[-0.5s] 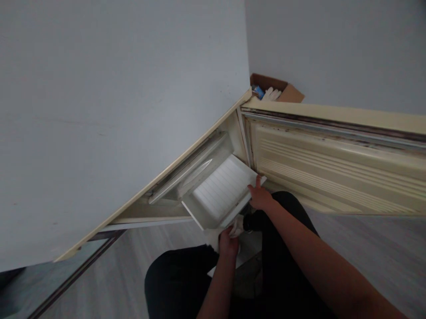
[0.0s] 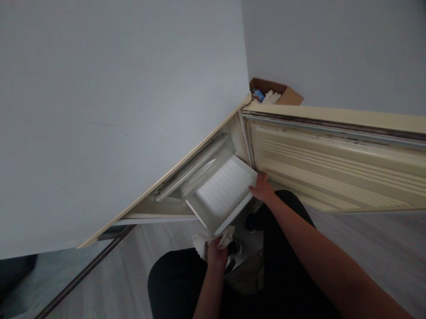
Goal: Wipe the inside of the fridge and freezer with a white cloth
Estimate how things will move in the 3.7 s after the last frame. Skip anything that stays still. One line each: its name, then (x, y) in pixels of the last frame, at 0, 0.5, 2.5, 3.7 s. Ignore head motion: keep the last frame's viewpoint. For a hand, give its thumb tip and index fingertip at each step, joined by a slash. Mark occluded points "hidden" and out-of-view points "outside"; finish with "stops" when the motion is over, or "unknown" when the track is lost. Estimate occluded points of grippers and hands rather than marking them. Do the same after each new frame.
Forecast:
white cloth: (233, 218) (242, 205) (260, 184) (246, 175)
right hand: (250, 186)/(256, 177) (252, 188)/(255, 179) (257, 183)/(254, 171) (257, 178)/(254, 174)

